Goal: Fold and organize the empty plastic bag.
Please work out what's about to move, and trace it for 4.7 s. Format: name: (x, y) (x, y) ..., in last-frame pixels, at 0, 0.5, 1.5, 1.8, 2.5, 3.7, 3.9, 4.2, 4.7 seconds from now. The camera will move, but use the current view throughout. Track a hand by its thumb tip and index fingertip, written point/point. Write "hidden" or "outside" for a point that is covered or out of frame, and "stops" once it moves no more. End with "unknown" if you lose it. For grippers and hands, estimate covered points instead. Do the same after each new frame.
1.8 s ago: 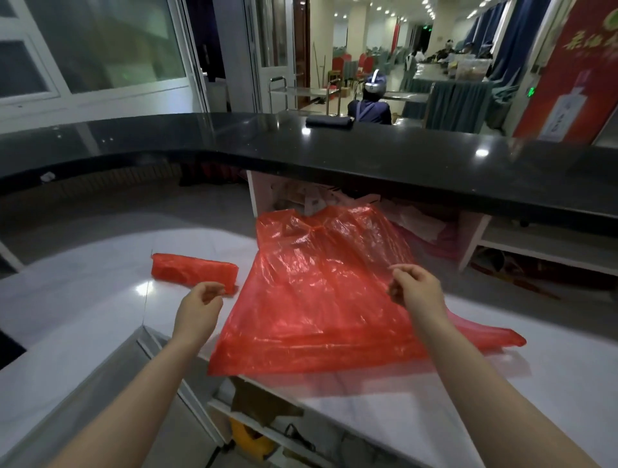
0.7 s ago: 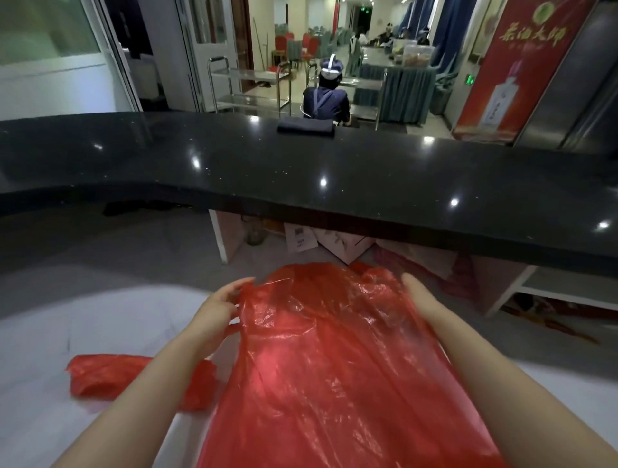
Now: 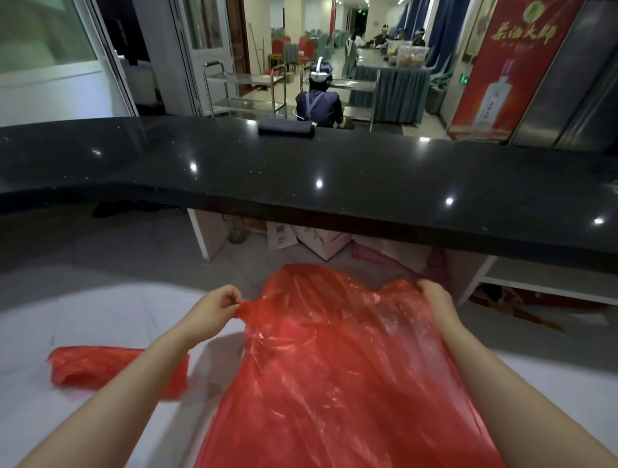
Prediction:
large red plastic bag with handles: (343, 371) (355, 406) (358, 425) (344, 428) (355, 438) (332, 411) (338, 406) (348, 406) (361, 423)
left hand: (239, 309)/(240, 309) (200, 316)/(219, 321) (247, 306)/(246, 314) (263, 296)/(262, 304) (279, 306)/(284, 309) (297, 347)/(285, 308) (289, 342)/(274, 304) (290, 341)/(277, 304) (324, 362)/(320, 321)
right hand: (410, 293)/(402, 291) (492, 318)/(486, 304) (357, 314)/(352, 288) (319, 352)/(313, 330) (369, 407)/(361, 393) (357, 345)/(356, 312) (373, 336)/(373, 304) (402, 324)/(408, 299) (411, 377)/(407, 346)

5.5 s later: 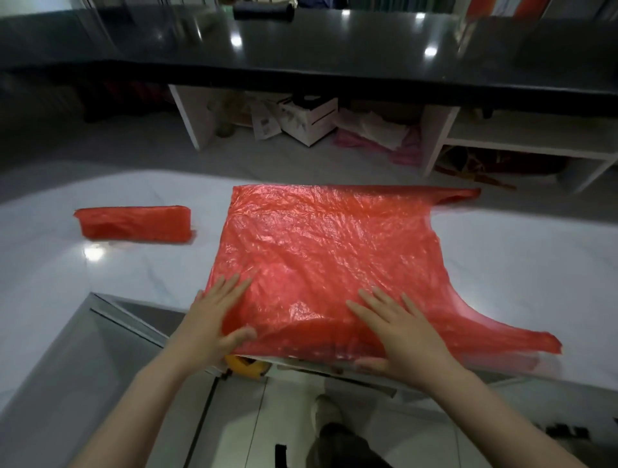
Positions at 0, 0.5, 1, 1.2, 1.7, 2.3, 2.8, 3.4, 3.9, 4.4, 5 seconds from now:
large red plastic bag with handles: (333, 265) (334, 262) (362, 247) (359, 249) (367, 254) (360, 257) (361, 261) (352, 264) (352, 267) (338, 241) (325, 225)
left hand: (261, 333)/(244, 268) (263, 337)/(268, 280) (260, 284)/(271, 257) (260, 288)/(266, 257) (276, 308)/(269, 267) (276, 351)/(274, 294) (254, 349)/(265, 300) (242, 315)/(253, 312) (260, 315)/(253, 286) (237, 222)/(242, 230) (206, 212)/(230, 230)
right hand: (350, 363)/(345, 298) (397, 321)/(382, 299) (479, 334)/(464, 310) (492, 326)/(479, 305) (411, 337)/(405, 301) (340, 341)/(334, 295) (479, 379)/(488, 323) (420, 355)/(418, 318) (458, 297)/(435, 297) (422, 270)/(429, 276) (408, 217)/(418, 228)

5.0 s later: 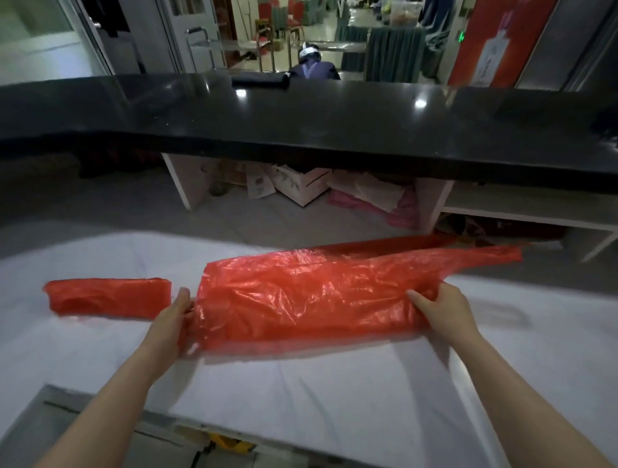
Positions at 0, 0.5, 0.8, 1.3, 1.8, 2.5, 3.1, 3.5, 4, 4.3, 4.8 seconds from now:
large red plastic bag with handles: (317, 297) (316, 295) (319, 292) (320, 291) (321, 292) (329, 290) (335, 287) (329, 288) (341, 299) (347, 318) (303, 353)
left hand: (187, 287)/(213, 305) (210, 307)/(217, 315) (217, 296)/(214, 306) (202, 305)/(203, 306) (220, 314)/(215, 295) (227, 314)/(234, 304) (291, 289)/(276, 262) (292, 284)/(276, 256) (293, 291)/(281, 259) (294, 308)/(283, 272) (252, 356)/(234, 312)
right hand: (407, 291)/(418, 304) (420, 285)/(423, 292) (417, 282)/(420, 284) (421, 283)/(422, 273) (424, 291)/(420, 266) (433, 292)/(428, 272) (306, 297)/(298, 270) (365, 258)/(378, 237) (394, 266)/(417, 254) (403, 287)/(431, 273) (360, 343)/(373, 320)

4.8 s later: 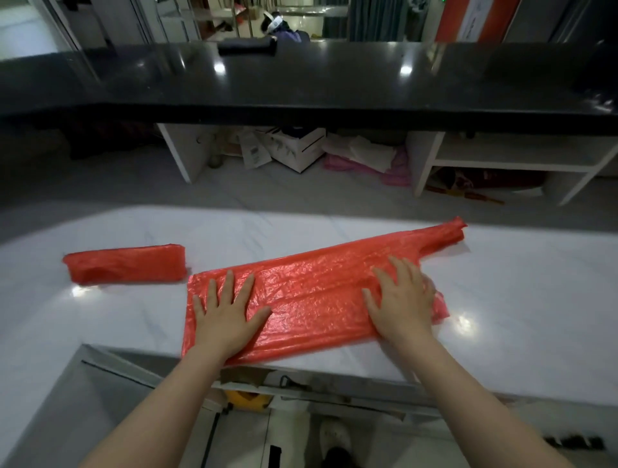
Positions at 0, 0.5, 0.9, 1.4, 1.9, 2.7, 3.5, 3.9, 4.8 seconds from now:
large red plastic bag with handles: (314, 299) (300, 286) (332, 279) (335, 285) (332, 281) (351, 274) (331, 281) (337, 274) (342, 270)
left hand: (269, 305)/(247, 269) (246, 296)/(228, 295) (246, 338)/(249, 315) (271, 354)/(263, 308) (255, 372)/(245, 329) (282, 347)/(292, 304) (275, 372)/(291, 349) (278, 354)/(279, 346) (297, 327)/(307, 333)
right hand: (365, 286)/(375, 266) (344, 314)/(359, 286) (341, 317)/(356, 288) (323, 405)/(329, 340) (344, 369)/(335, 334) (360, 375)/(352, 356) (380, 370)/(365, 341) (388, 362)/(382, 346) (394, 335)/(395, 350)

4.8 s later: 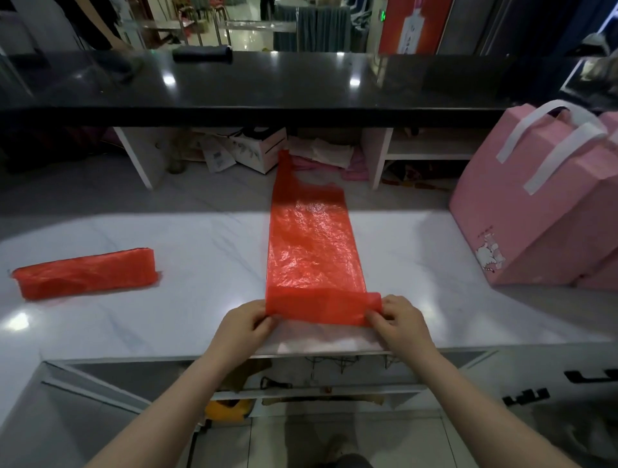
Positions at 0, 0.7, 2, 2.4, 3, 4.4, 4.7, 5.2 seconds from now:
large red plastic bag with handles: (314, 256) (312, 260) (311, 262) (314, 273) (308, 273) (323, 285) (322, 273) (330, 278)
left hand: (277, 313)/(286, 317) (268, 303)/(266, 328) (290, 320)/(289, 292) (283, 359)/(282, 312) (273, 329)/(273, 295) (296, 356)/(293, 302) (278, 319)/(278, 293) (279, 313)/(282, 282)
right hand: (366, 310)/(369, 323) (363, 288)/(365, 306) (347, 350)/(350, 297) (367, 336)/(362, 332) (353, 311)/(363, 309) (353, 355)/(359, 321) (365, 313)/(364, 316) (365, 321)/(362, 301)

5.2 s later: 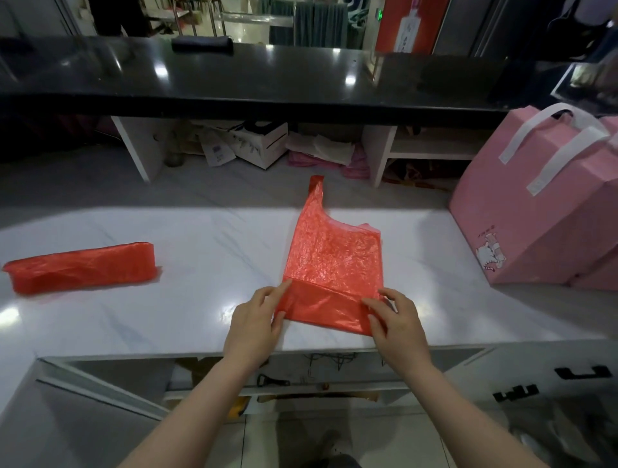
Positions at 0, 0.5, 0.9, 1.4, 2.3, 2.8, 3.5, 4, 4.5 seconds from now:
large red plastic bag with handles: (334, 275) (328, 287) (328, 291) (326, 298) (324, 302) (340, 326) (324, 323) (326, 309) (322, 312)
left hand: (283, 309)/(286, 278) (306, 344)/(295, 308) (289, 316)/(290, 313) (289, 324)/(289, 298) (284, 311)/(279, 287) (301, 357)/(301, 312) (289, 325)/(288, 301) (286, 303)/(283, 323) (293, 321)/(310, 290)
right hand: (368, 318)/(365, 299) (356, 355)/(361, 305) (371, 313)/(375, 310) (367, 312)/(368, 299) (368, 302)/(381, 305) (377, 344)/(374, 320) (353, 352)/(356, 310) (362, 292)/(374, 301) (345, 311)/(337, 291)

